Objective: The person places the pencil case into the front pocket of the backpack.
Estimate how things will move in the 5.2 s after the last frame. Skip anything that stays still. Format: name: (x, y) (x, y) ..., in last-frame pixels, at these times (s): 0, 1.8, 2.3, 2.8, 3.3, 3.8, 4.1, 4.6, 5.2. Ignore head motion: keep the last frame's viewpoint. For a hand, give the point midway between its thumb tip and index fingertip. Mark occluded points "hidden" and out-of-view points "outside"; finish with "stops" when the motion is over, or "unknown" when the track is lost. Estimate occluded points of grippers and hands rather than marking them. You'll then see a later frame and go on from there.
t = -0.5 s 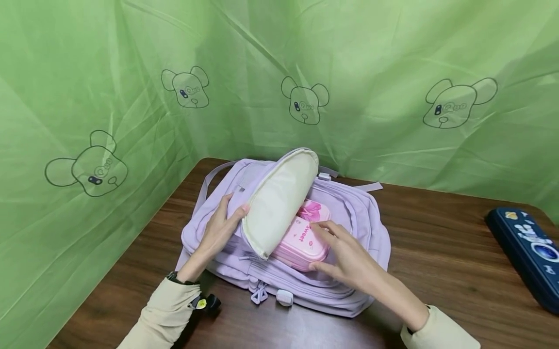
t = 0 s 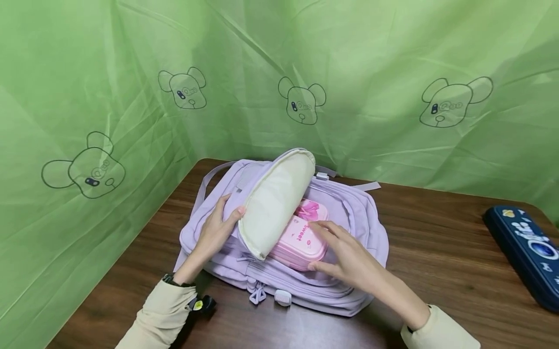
navy astronaut pencil case: (526, 251) hidden hidden (487, 213) (395, 216) (357, 217) (352, 215) (341, 210) (331, 206)

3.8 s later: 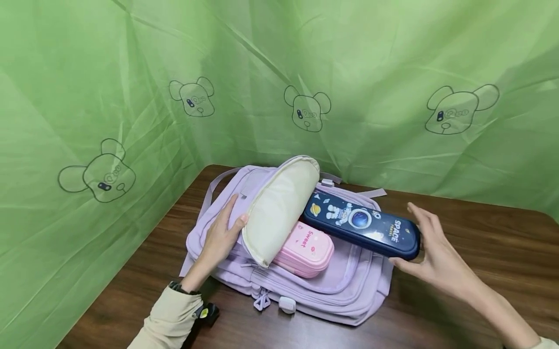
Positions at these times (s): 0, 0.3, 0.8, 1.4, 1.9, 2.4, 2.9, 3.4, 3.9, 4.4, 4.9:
navy astronaut pencil case: (360, 223) (355, 220) (343, 215) (333, 211) (330, 210) (329, 209) (327, 207) (323, 205) (322, 205) (321, 203) (326, 201)
right hand: (398, 236) (392, 237) (375, 228) (366, 220) (362, 219) (357, 220) (352, 216) (342, 214) (340, 213) (338, 211) (335, 209)

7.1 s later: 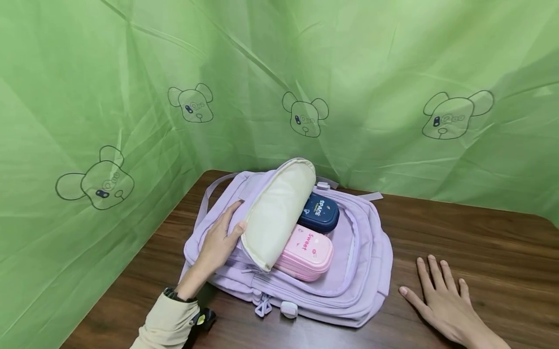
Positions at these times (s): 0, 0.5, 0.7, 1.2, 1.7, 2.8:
lilac backpack's front pocket flap: (278, 213) (282, 214) (291, 216) (312, 220) (321, 231) (321, 233)
left hand: (240, 212) (252, 201) (270, 202) (322, 228) (343, 257) (344, 261)

